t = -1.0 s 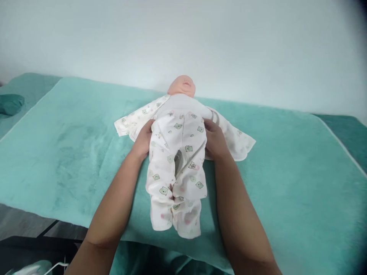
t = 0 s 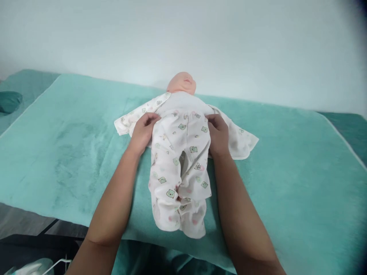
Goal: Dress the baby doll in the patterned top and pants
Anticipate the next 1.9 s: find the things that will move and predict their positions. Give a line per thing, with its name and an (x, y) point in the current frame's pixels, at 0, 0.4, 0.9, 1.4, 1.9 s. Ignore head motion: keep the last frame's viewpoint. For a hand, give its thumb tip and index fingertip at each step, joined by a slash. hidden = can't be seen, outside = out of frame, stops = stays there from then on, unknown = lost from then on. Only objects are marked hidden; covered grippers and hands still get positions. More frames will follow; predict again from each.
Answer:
left hand: (161, 119)/(160, 119) (164, 116)/(159, 119) (165, 103)/(157, 105) (167, 106)/(169, 106) (166, 105)/(166, 109)
right hand: (203, 121)/(204, 121) (198, 120)/(202, 122) (198, 104)/(203, 106) (194, 108)/(196, 108) (192, 107)/(194, 108)

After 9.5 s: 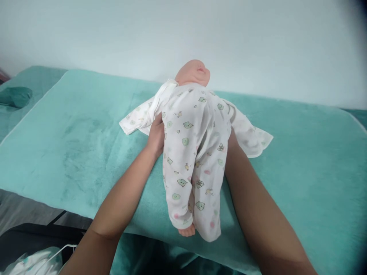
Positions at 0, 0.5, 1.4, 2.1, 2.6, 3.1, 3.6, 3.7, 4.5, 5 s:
baby doll: (191, 93) (190, 95) (189, 96) (187, 104) stops
white patterned baby pants: (195, 153) (192, 152) (190, 150) (188, 164) (186, 164) (188, 165) (187, 171) (188, 173) (190, 180) (188, 177)
white patterned baby top: (193, 117) (193, 118) (193, 117) (189, 123) stops
left hand: (176, 117)/(177, 112) (167, 107)/(175, 116) (169, 113)/(170, 106) (175, 230)/(168, 197) (172, 212)/(172, 193) (161, 212)/(164, 196) (156, 219)/(156, 201) (147, 225)/(148, 208) (146, 223)/(148, 213) (158, 221)/(154, 211)

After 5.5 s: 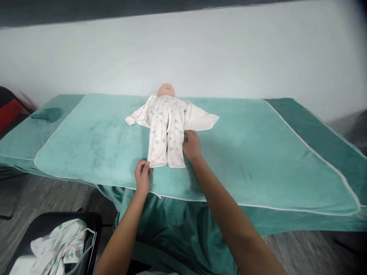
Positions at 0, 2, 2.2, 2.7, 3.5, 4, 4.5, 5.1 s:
white patterned baby top: (169, 115) (171, 115) (170, 116) (169, 117) (170, 123) (166, 120) (163, 120) (167, 118)
right hand: (187, 138)/(182, 132) (170, 136)/(171, 131) (170, 137)/(171, 132) (173, 138)/(173, 138) (205, 128)/(211, 127) (171, 120)/(169, 119) (169, 134)/(173, 138) (165, 102)/(172, 104)

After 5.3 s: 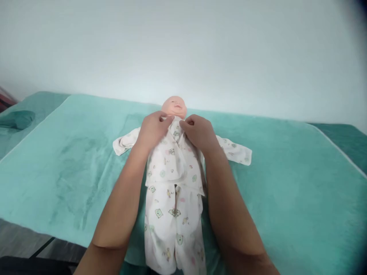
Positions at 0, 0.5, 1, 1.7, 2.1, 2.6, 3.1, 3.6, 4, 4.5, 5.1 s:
left hand: (171, 118)/(170, 120) (176, 113)/(176, 118) (176, 116)/(176, 119) (173, 122)/(176, 116) (170, 132)/(174, 133) (173, 133)/(174, 134) (173, 134)/(175, 136) (174, 133)/(174, 137) (175, 132)/(174, 138) (172, 134)/(174, 137) (175, 136)/(175, 137)
right hand: (181, 123)/(186, 128) (185, 114)/(185, 119) (181, 117)/(180, 121) (182, 121)/(186, 119) (175, 141)/(181, 138) (181, 136)/(182, 138) (181, 137)/(182, 140) (179, 138)/(179, 140) (177, 139)/(173, 139) (178, 141)/(180, 136) (178, 139)/(178, 136)

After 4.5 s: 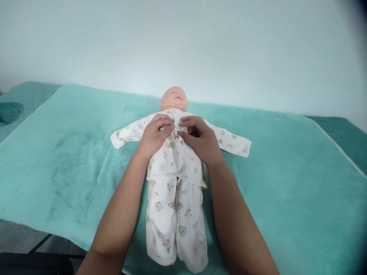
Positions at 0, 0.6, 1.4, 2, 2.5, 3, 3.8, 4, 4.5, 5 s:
left hand: (174, 126)/(175, 129) (176, 128)/(176, 129) (172, 129)/(173, 130) (172, 128)/(173, 122) (182, 137)/(179, 141) (173, 130)/(170, 136) (177, 147)/(174, 146) (176, 145)/(172, 145) (184, 144)/(184, 145) (183, 138)/(181, 138)
right hand: (180, 133)/(182, 128) (180, 131)/(179, 128) (179, 133)/(181, 128) (181, 131)/(181, 124) (181, 137)/(191, 147) (179, 136)/(188, 143) (182, 143)/(191, 149) (187, 147)/(194, 151) (188, 134)/(192, 140) (182, 135)/(188, 143)

